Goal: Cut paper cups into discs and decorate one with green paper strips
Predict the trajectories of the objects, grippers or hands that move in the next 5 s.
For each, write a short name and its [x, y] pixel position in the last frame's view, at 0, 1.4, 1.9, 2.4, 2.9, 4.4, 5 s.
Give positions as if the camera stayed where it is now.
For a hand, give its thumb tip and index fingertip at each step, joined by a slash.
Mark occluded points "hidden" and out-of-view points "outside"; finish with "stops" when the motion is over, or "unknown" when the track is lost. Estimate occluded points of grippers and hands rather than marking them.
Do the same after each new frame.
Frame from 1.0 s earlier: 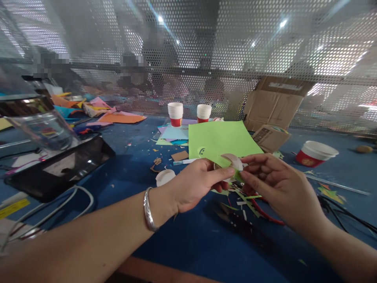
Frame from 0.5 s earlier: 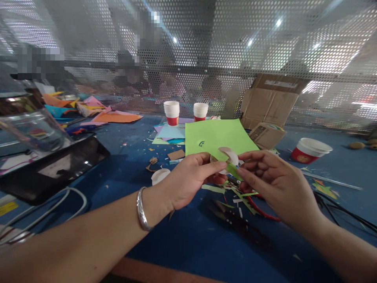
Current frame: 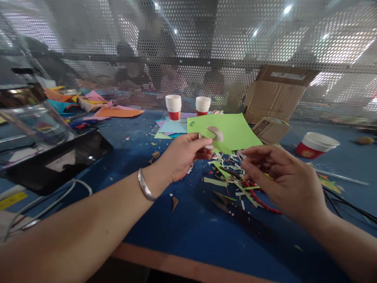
paper cup disc with green smiley-face strip: [211, 137] [191, 123] [189, 122] [192, 122] [195, 127] [219, 151] [217, 163]
white paper cup bottom disc: [163, 169] [163, 169] [187, 161] [208, 166] [208, 160] [236, 159] [233, 166]
left hand: [214, 139]/[213, 142] [196, 127]/[196, 129] [195, 127]/[194, 129] [197, 127]/[195, 130] [199, 131]/[199, 133] [238, 174]/[232, 165] [240, 188]/[235, 151]
right hand: [242, 163]/[241, 157] [206, 165]/[206, 162] [199, 166]/[195, 169] [215, 156]/[213, 156] [209, 166]/[210, 158] [242, 172]/[234, 152] [240, 177]/[236, 155]

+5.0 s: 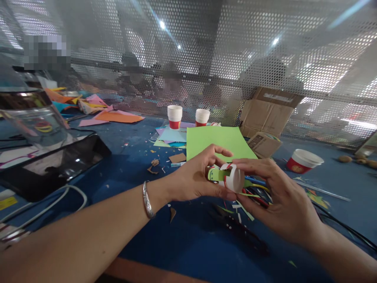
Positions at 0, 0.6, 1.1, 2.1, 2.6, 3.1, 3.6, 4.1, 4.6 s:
paper cup disc with green smiley-face strip: [219, 175] [220, 177] [224, 177] [221, 172] [221, 172] [222, 156] hidden hidden hidden
white paper cup bottom disc: [234, 178] [235, 182] [233, 182] [236, 172] [235, 172] [230, 167] [230, 169] [229, 170] [231, 168]
left hand: [240, 200]/[234, 164] [239, 205]/[234, 175] [237, 203]/[244, 173] [244, 192]/[240, 154] [244, 193]/[239, 152] [239, 174]/[236, 153] [238, 160]/[238, 159] stops
right hand: [239, 189]/[236, 168] [239, 192]/[235, 173] [238, 191]/[235, 170] [242, 182]/[242, 162] [243, 184]/[239, 164] [241, 182]/[241, 162] [246, 181]/[238, 166] [244, 180]/[238, 169] [244, 180]/[239, 171]

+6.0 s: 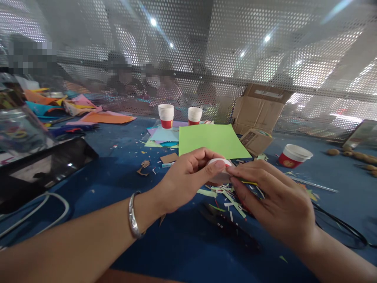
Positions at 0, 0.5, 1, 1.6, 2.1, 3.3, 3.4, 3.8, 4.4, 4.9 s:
paper cup disc with green smiley-face strip: hidden [220, 162] [226, 163] [232, 164] [231, 163] [210, 165] [212, 164] [217, 164] [220, 169] [220, 173]
white paper cup bottom disc: [220, 171] [222, 171] [223, 176] [216, 162] [215, 158] [225, 168] [228, 168] [232, 171] [230, 179] [230, 184]
left hand: [227, 162]/[227, 165] [235, 178]/[231, 167] [230, 166]/[228, 167] [222, 164]/[214, 153] [219, 161]/[210, 149] [233, 185]/[225, 158] [232, 186]/[228, 157] [233, 187]/[229, 159] [233, 190]/[227, 172] [232, 193]/[229, 175]
right hand: [236, 180]/[227, 172] [240, 181]/[235, 177] [236, 174]/[238, 172] [240, 167]/[239, 173] [238, 168]/[238, 176] [227, 180]/[227, 160] [228, 182]/[230, 161] [232, 188]/[234, 162] [233, 194]/[228, 169] [231, 198]/[226, 175]

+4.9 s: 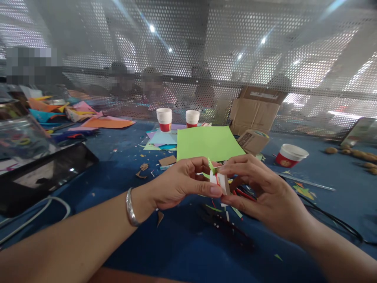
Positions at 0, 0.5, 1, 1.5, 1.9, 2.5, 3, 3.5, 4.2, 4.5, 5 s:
paper cup disc with green smiley-face strip: [213, 174] [213, 174] [212, 173] [212, 168] [209, 168] [213, 168] [212, 166] [203, 161] [199, 151] [215, 175] [218, 184]
white paper cup bottom disc: [223, 184] [223, 187] [222, 184] [224, 176] [222, 176] [222, 174] [223, 173] [217, 167] [210, 162] [217, 189] [214, 200]
left hand: [224, 193]/[222, 175] [220, 195]/[218, 181] [221, 195]/[223, 172] [223, 175]/[210, 173] [221, 170]/[211, 172] [221, 169]/[214, 165] [226, 181]/[221, 161] [215, 181]/[215, 150] [212, 163]/[215, 155] [221, 192]/[215, 192] [222, 204]/[207, 203]
right hand: [224, 198]/[218, 175] [222, 202]/[216, 177] [220, 197]/[216, 170] [224, 185]/[220, 164] [224, 185]/[218, 164] [223, 182]/[220, 163] [222, 184]/[221, 163] [229, 172]/[229, 174] [229, 170]/[227, 172] [225, 175]/[223, 172] [222, 181]/[224, 185]

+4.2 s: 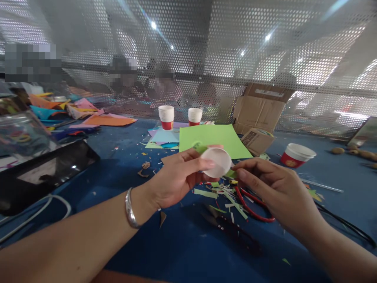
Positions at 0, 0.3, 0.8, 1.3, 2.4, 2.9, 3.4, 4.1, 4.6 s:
paper cup disc with green smiley-face strip: [203, 150] [220, 175] [223, 184] [225, 186] [204, 150] [203, 148] [203, 147] [230, 177] [208, 156]
white paper cup bottom disc: [216, 162] [222, 190] [220, 202] [220, 201] [212, 165] [210, 160] [209, 159] [228, 197] [217, 169]
left hand: [218, 163]/[220, 154] [226, 193]/[220, 193] [227, 206]/[212, 204] [228, 210]/[219, 204] [220, 161]/[218, 169] [218, 155]/[215, 162] [219, 163]/[216, 160] [235, 201]/[223, 201] [224, 169]/[220, 169]
right hand: [236, 170]/[233, 173] [231, 176]/[228, 172] [228, 182]/[229, 186] [231, 181]/[232, 186] [222, 183]/[226, 191] [221, 183]/[225, 193] [227, 174]/[227, 183] [233, 171]/[236, 179] [229, 170]/[231, 182]

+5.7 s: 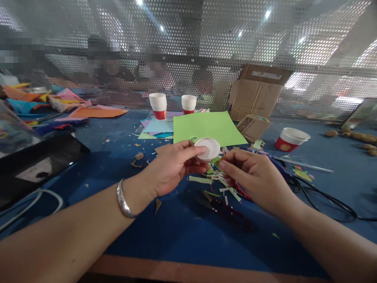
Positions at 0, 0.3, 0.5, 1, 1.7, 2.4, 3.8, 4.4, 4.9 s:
paper cup disc with green smiley-face strip: [196, 144] [196, 146] [199, 146] [212, 140] [213, 157] [217, 154] [196, 140] [189, 135] [176, 140]
white paper cup bottom disc: [207, 149] [203, 151] [209, 157] [224, 153] [223, 159] [208, 139] [211, 149] [205, 142] [192, 136]
left hand: [210, 148]/[208, 150] [209, 149]/[208, 152] [218, 154]/[213, 155] [213, 156]/[223, 145] [217, 155]/[222, 158] [198, 139]/[213, 136] [201, 153]/[214, 133] [202, 152]/[208, 133] [197, 148]/[195, 126]
right hand: [215, 165]/[221, 172] [218, 161]/[222, 164] [214, 169]/[217, 151] [221, 168]/[222, 142] [223, 172]/[221, 151] [224, 160]/[227, 164] [221, 158]/[225, 173] [224, 154]/[225, 161] [245, 146]/[243, 144]

